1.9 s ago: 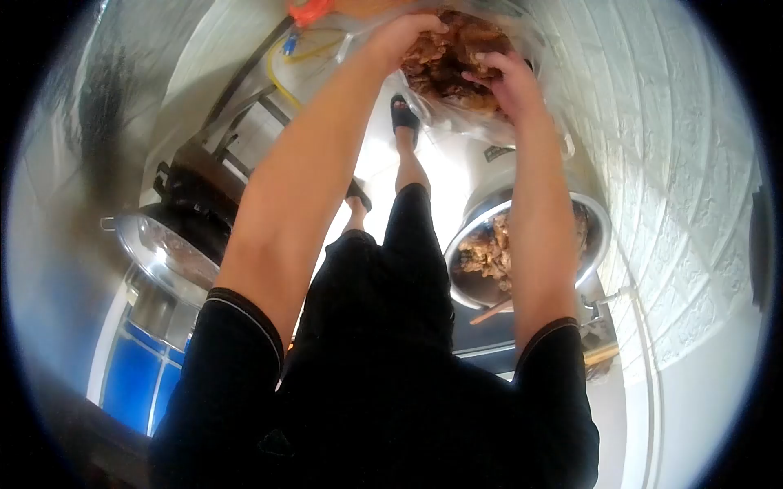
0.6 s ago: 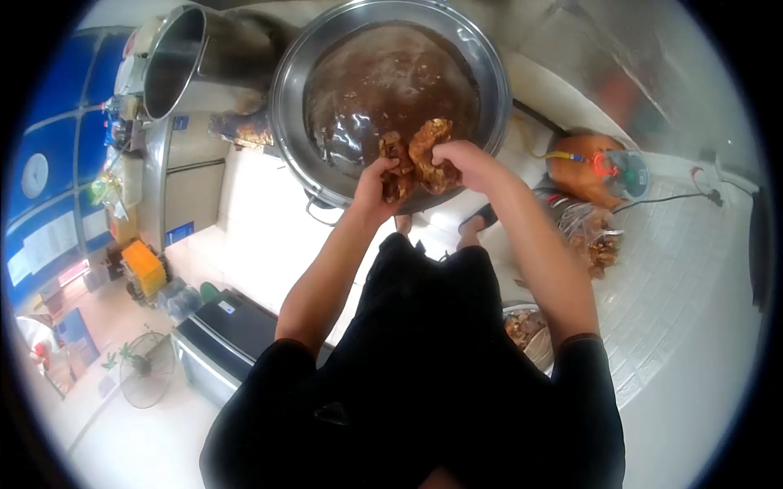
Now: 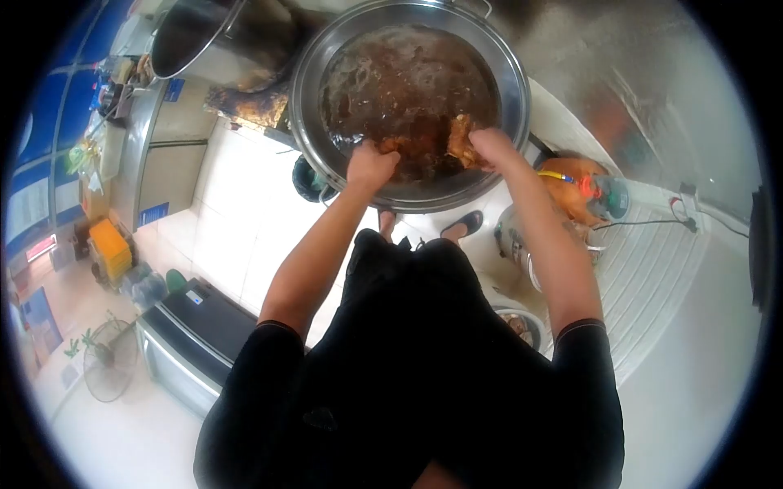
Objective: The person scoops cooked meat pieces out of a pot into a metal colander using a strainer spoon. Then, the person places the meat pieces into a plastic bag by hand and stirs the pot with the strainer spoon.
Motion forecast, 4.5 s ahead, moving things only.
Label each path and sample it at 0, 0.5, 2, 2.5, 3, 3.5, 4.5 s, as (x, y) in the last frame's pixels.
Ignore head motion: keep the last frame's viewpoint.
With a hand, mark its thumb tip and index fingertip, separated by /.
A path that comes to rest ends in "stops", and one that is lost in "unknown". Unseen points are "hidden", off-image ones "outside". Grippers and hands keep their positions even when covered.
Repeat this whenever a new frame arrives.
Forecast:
golden-brown cooked meat chunk: (462, 141) (480, 127) hidden hidden hidden hidden hidden
bunch of cooked meat pieces: hidden hidden (575, 270) (574, 274) (567, 275) (567, 275) (591, 219)
left hand: (394, 155)/(377, 147) (370, 128)/(355, 115) (596, 261)/(600, 249) (586, 263)/(579, 257) (584, 269)/(575, 261) (583, 268)/(573, 268) (593, 205)/(585, 198)
right hand: (473, 140)/(472, 150) (528, 125)/(533, 120) (581, 274)/(588, 279) (567, 283)/(565, 279) (560, 282)/(557, 279) (565, 283)/(559, 277) (587, 251)/(584, 224)

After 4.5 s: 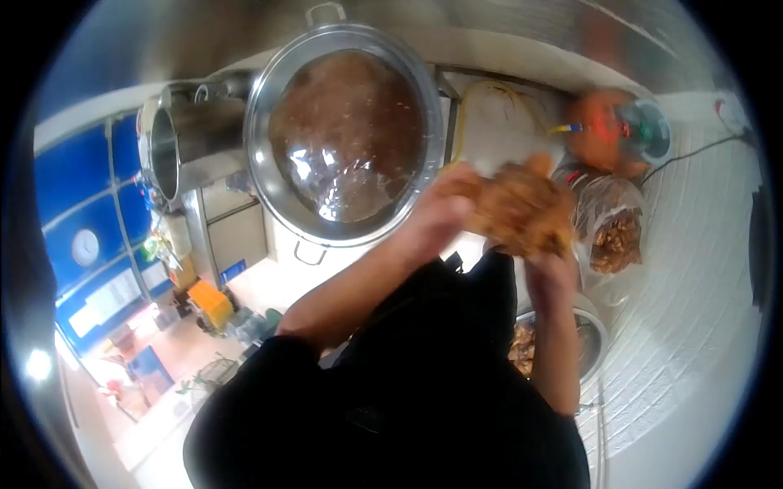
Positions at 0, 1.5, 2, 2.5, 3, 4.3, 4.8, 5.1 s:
left hand: (464, 205)/(492, 183) (611, 268)/(620, 256) (616, 240)/(605, 231) (603, 239)/(592, 227) (603, 233)/(596, 221) (613, 233)/(608, 224) (611, 232)/(606, 231) (621, 245)/(614, 238)
right hand: (535, 259)/(540, 210) (615, 259)/(625, 268) (613, 255)/(629, 266) (631, 255)/(633, 258) (617, 241)/(626, 239) (619, 238)/(614, 236) (623, 245)/(616, 240) (630, 266)/(626, 255)

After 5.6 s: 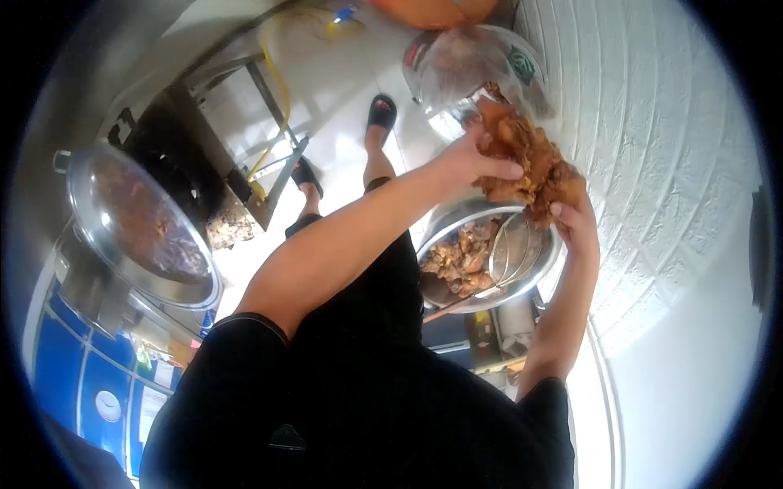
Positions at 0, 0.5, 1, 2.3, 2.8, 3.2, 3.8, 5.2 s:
clear plastic bag: (475, 76) (475, 76) (475, 76) (475, 76) (467, 108) (484, 108) stops
bunch of cooked meat pieces: (526, 161) (156, 330) (132, 284) hidden hidden hidden hidden hidden
bunch of cooked meat pieces: hidden hidden hidden hidden (473, 94) (470, 94) (487, 97) (137, 260)
left hand: (515, 170)/(507, 129) (163, 359)/(149, 279) (126, 294)/(132, 275) (486, 126)/(493, 95) (473, 69)/(459, 49) (472, 69)/(465, 53) (486, 85)/(476, 61) (144, 273)/(147, 262)
right hand: (552, 207)/(549, 162) (185, 388)/(155, 313) (122, 292)/(127, 268) (481, 131)/(486, 123) (473, 123)/(477, 116) (493, 90)/(487, 96) (503, 90)/(493, 87) (142, 259)/(142, 232)

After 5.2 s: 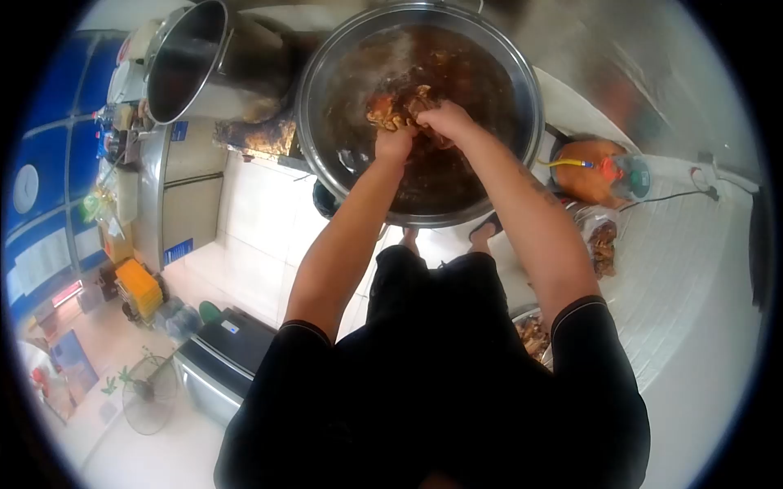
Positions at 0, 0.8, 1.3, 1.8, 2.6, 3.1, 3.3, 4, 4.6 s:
clear plastic bag: (597, 242) (597, 242) (598, 251) (590, 250) (597, 239) (597, 239) (597, 239) (603, 239) (585, 259)
small golden meat piece: hidden hidden (601, 232) (587, 234) (614, 247) (421, 81) (390, 56) hidden hidden
small brown meat piece: hidden hidden hidden hidden (615, 272) (520, 120) (488, 101) hidden hidden
left hand: (414, 128)/(403, 127) (579, 195)/(585, 185) (593, 244)/(593, 239) (585, 233)/(584, 225) (614, 256)/(609, 235) (435, 93)/(408, 82) (404, 70)/(374, 60) (611, 252)/(615, 250) (613, 251)/(613, 245)
right hand: (423, 120)/(436, 112) (610, 259)/(610, 255) (610, 244)/(615, 242) (606, 239)/(609, 243) (619, 272)/(615, 267) (520, 138)/(535, 122) (487, 114)/(491, 110) (601, 263)/(609, 257) (596, 259)/(598, 258)

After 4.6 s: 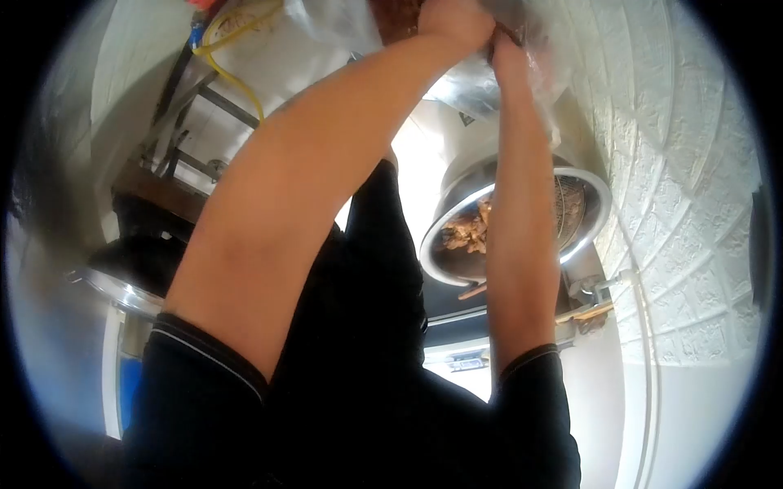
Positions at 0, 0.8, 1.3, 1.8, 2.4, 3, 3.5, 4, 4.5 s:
clear plastic bag: (471, 49) (471, 49) (459, 40) (446, 31) (418, 21) (418, 21) (418, 21) outside (442, 8)
clump of cooked meat pieces: hidden (497, 70) (486, 55) (472, 34) (236, 325) (167, 321) (166, 372) hidden hidden
large round meat chunk: hidden (412, 17) (412, 17) (412, 17) (412, 17) (412, 17) (412, 17) (412, 17) outside
left hand: outside (464, 18)/(464, 0) unknown
right hand: (486, 28)/(498, 14) (510, 37)/(509, 32) unknown

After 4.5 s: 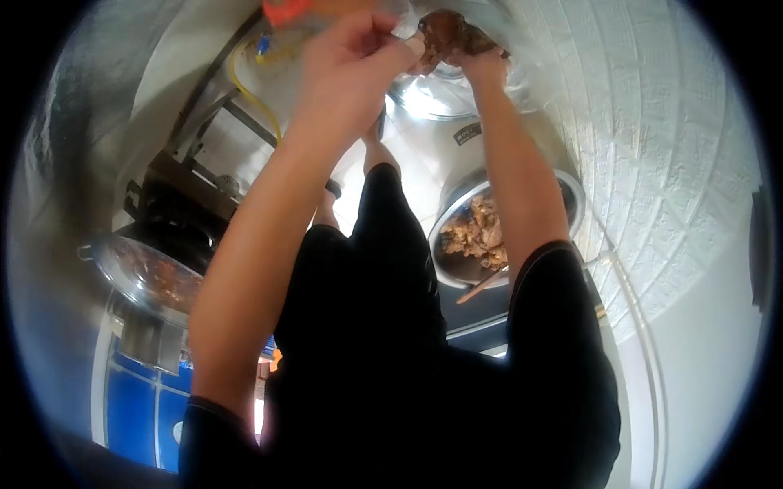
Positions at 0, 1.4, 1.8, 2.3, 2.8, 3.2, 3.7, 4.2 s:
clear plastic bag: (453, 51) (426, 73) (436, 67) (433, 59) (433, 53) (443, 59) (435, 66) (432, 75)
large round meat chunk: (450, 37) (441, 55) (450, 53) (441, 51) (440, 58) (439, 67) (439, 79) (450, 74)
left hand: (412, 47)/(406, 36) (371, 27)/(376, 24) (374, 28)/(382, 18) (377, 57)/(377, 54) (389, 81)/(387, 70) (388, 84)/(387, 75) (393, 96)/(392, 87) (408, 114)/(406, 108)
right hand: (461, 53)/(490, 53) (469, 33)/(486, 26) (449, 35)/(457, 21) (438, 35)/(445, 16) (428, 38)/(434, 14) (438, 63)/(444, 35) (443, 81)/(447, 80) (440, 87)/(443, 78)

